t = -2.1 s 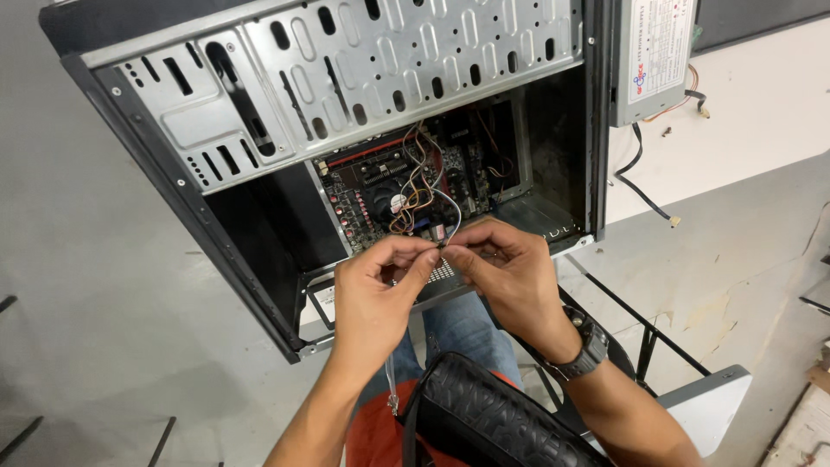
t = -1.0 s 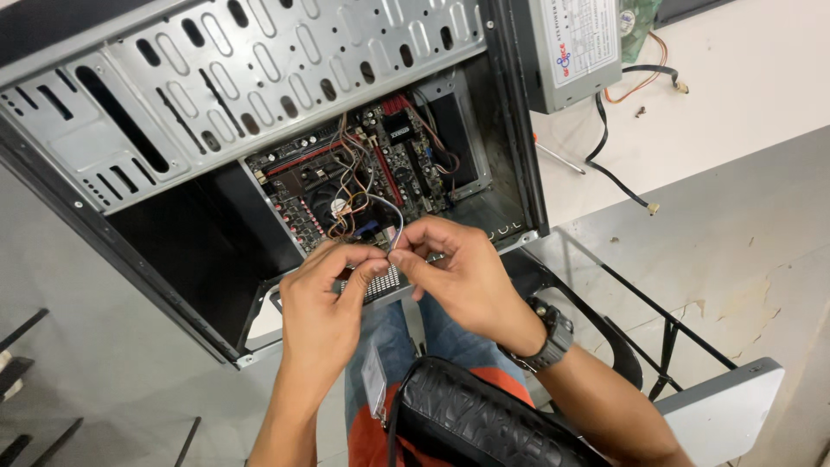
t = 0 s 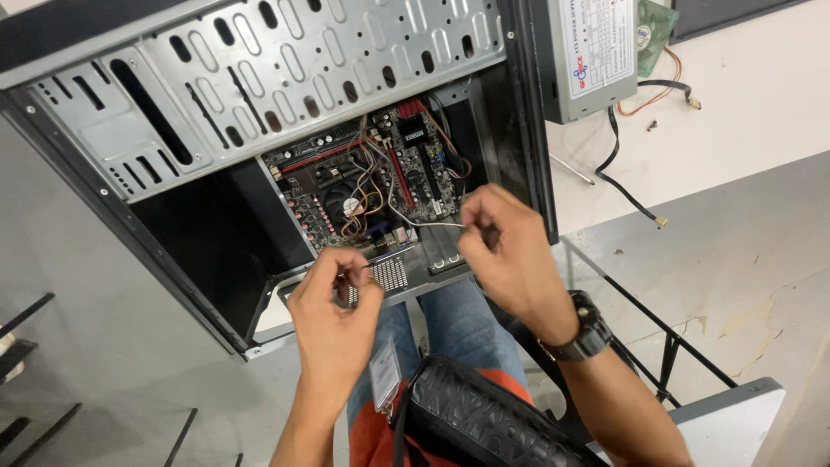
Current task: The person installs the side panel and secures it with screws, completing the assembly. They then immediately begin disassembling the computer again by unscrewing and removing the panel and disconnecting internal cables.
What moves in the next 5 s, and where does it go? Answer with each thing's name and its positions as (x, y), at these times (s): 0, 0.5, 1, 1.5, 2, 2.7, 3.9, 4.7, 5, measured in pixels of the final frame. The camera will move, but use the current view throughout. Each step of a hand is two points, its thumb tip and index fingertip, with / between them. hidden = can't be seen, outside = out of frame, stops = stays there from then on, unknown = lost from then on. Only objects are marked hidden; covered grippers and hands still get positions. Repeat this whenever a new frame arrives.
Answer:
blue and white connector cable: (418, 224) (406, 220) (412, 226) (413, 218) (409, 227) (401, 217) (403, 209) (397, 223) (405, 208)
left hand: (368, 271)/(369, 271) (357, 273)/(359, 275) (391, 274)/(393, 276) (392, 266)/(394, 272) (393, 274)/(388, 272) (378, 261)/(378, 263) (370, 247)/(375, 249) (369, 255)/(373, 254) (369, 254)/(373, 248)
right hand: (469, 226)/(466, 228) (436, 243)/(433, 225) (408, 265)/(409, 265) (406, 259)/(409, 258) (397, 269)/(411, 274) (388, 258)/(397, 266) (396, 247)/(396, 250) (385, 261)/(388, 250) (397, 255)/(399, 244)

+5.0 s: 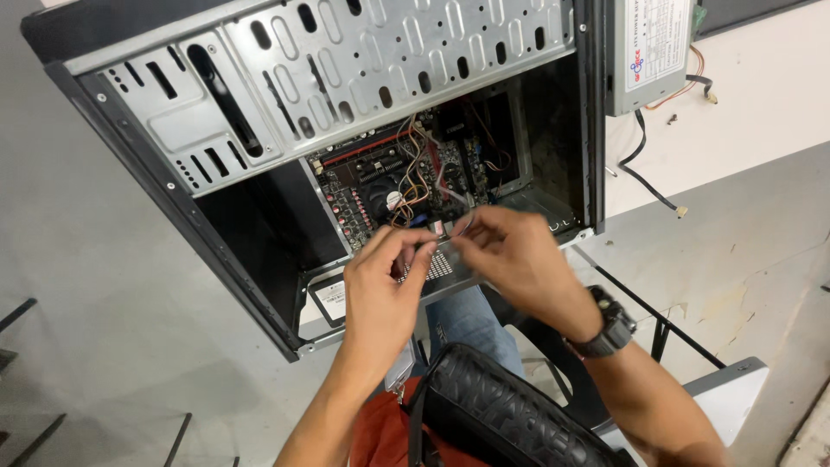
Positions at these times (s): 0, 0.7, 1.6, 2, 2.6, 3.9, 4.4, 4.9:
blue and white connector cable: (460, 200) (473, 128) (476, 127) (475, 127) (475, 128) (473, 130) (485, 125) (482, 124)
left hand: (431, 246)/(436, 240) (407, 248)/(419, 241) (404, 249)/(419, 245) (401, 249)/(416, 247) (401, 250)/(417, 249) (400, 247)/(414, 243) (401, 246)/(416, 242) (394, 247)/(410, 245)
right hand: (455, 246)/(452, 237) (498, 143)/(506, 143) (501, 142)/(502, 136) (497, 145)/(503, 139) (496, 143)/(494, 136) (481, 139)/(490, 128) (509, 139)/(507, 133) (498, 132)/(500, 129)

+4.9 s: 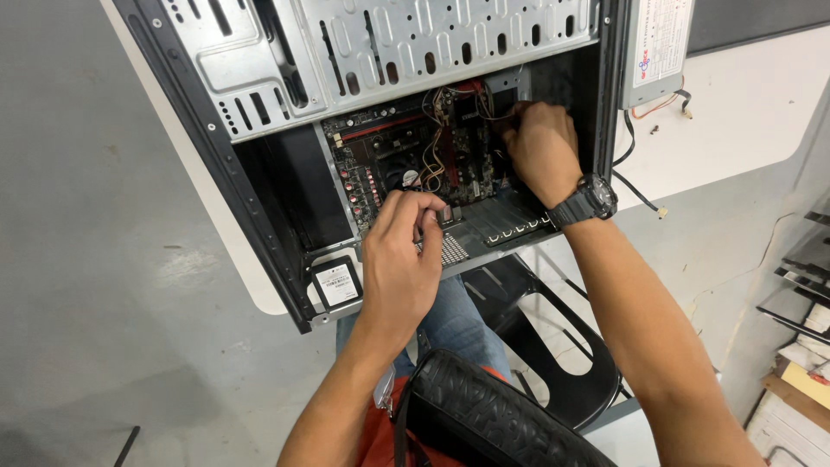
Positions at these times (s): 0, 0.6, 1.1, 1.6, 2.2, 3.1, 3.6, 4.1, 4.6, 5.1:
bunch of orange, red and white wires: (431, 166) (429, 166) (429, 167) (430, 167) (435, 171) (429, 172) (424, 169) (423, 168) (426, 169) (424, 182)
left hand: (428, 212)/(444, 209) (428, 213)/(443, 211) (430, 212)/(447, 213) (422, 211)/(435, 201) (387, 214)/(390, 195) (385, 216)/(394, 201) (385, 217)/(395, 200) (387, 214)/(398, 200) (390, 215)/(400, 202) (374, 218)/(393, 189)
right hand: (508, 126)/(509, 124) (507, 133)/(509, 127) (499, 141)/(521, 134) (508, 117)/(510, 120) (513, 132)/(513, 124) (511, 135)/(511, 129) (506, 132)/(505, 127) (504, 135)/(502, 130) (506, 134)/(507, 128) (451, 176)/(438, 164)

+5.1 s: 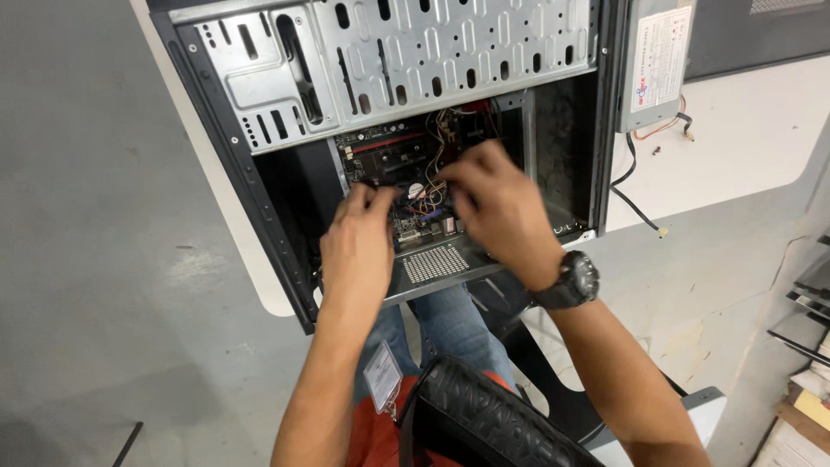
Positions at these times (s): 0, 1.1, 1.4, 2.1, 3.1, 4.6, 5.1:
green and white connector cable: (437, 158) (483, 163) (513, 157) (495, 131) (493, 134) (492, 132) hidden
bunch of orange, red and white wires: (428, 195) (445, 181) (461, 180) (441, 177) (440, 172) (442, 170) (455, 172)
left hand: (379, 227)/(398, 200) (408, 209)/(415, 202) (441, 219)/(444, 219) (403, 202)/(407, 202) (401, 184)/(404, 184) (408, 185)/(407, 187) (416, 183)/(419, 185)
right hand: (454, 189)/(441, 178) (513, 182)/(513, 167) (543, 183)/(544, 171) (515, 152)/(513, 148) (502, 156)/(512, 150) (500, 159)/(513, 156) (507, 151)/(508, 138)

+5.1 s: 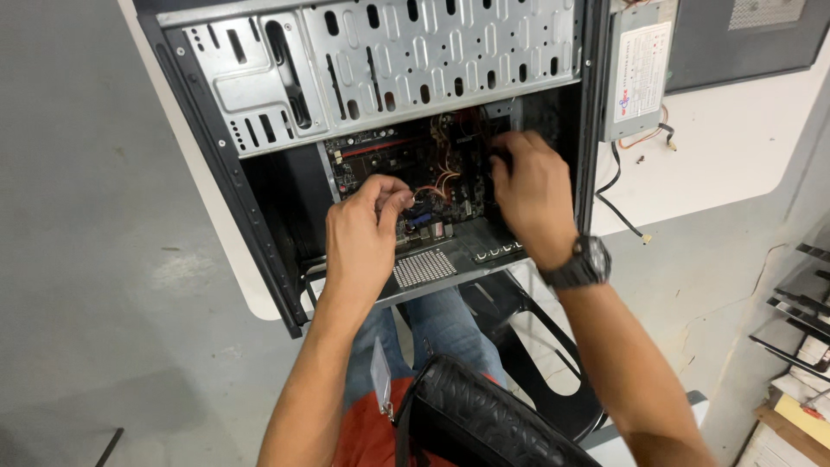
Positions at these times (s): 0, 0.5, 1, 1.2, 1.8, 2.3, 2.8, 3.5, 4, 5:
bunch of orange, red and white wires: (444, 178) (453, 167) (451, 183) (451, 183) (435, 172) (440, 166) (468, 167) (458, 177) (450, 186) (451, 182)
left hand: (405, 188)/(408, 191) (424, 201)/(431, 199) (441, 210)/(449, 202) (427, 198)/(445, 184) (447, 214)/(450, 199) (442, 213)/(459, 196) (430, 194)/(441, 185) (473, 223)/(469, 214) (448, 238)/(454, 231) (455, 231)/(457, 224)
right hand: (496, 158)/(496, 145) (441, 204)/(438, 199) (483, 181)/(474, 178) (485, 190)/(482, 185) (453, 210)/(459, 198) (467, 211)/(467, 203) (536, 195)/(529, 191) (475, 222)/(474, 218) (454, 241)/(457, 238) (459, 232)/(463, 229)

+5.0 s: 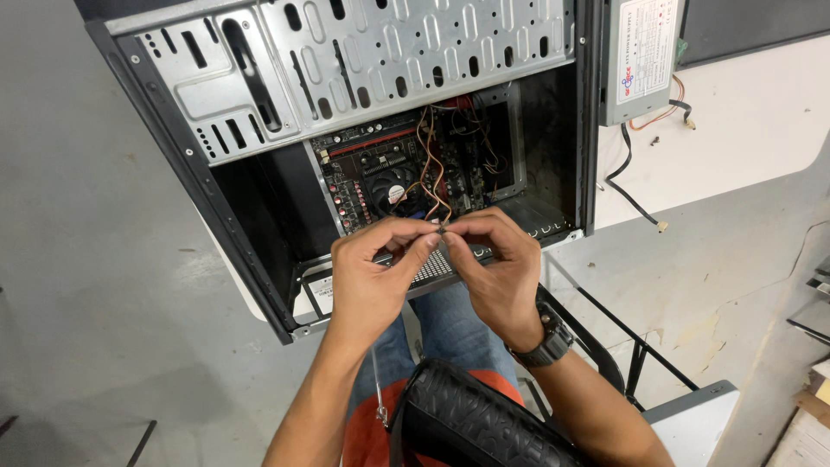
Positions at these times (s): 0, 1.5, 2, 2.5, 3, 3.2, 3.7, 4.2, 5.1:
bunch of orange, red and white wires: (433, 182) (425, 186) (438, 184) (438, 186) (478, 135) (480, 122) (480, 108) (491, 98) (487, 116)
left hand: (438, 234)/(439, 227) (434, 243)/(435, 235) (442, 246)/(436, 236) (428, 247)/(433, 243) (369, 250)/(394, 236) (325, 239)/(352, 240) (302, 226)/(312, 215) (296, 233)/(304, 218) (294, 232)/(306, 219)
right hand: (445, 234)/(450, 230) (437, 241)/(437, 234) (439, 244)/(438, 242) (433, 249)/(434, 242) (492, 180)/(497, 181) (500, 152)/(514, 157) (495, 142)/(519, 131) (500, 129)/(526, 120) (495, 142)/(503, 139)

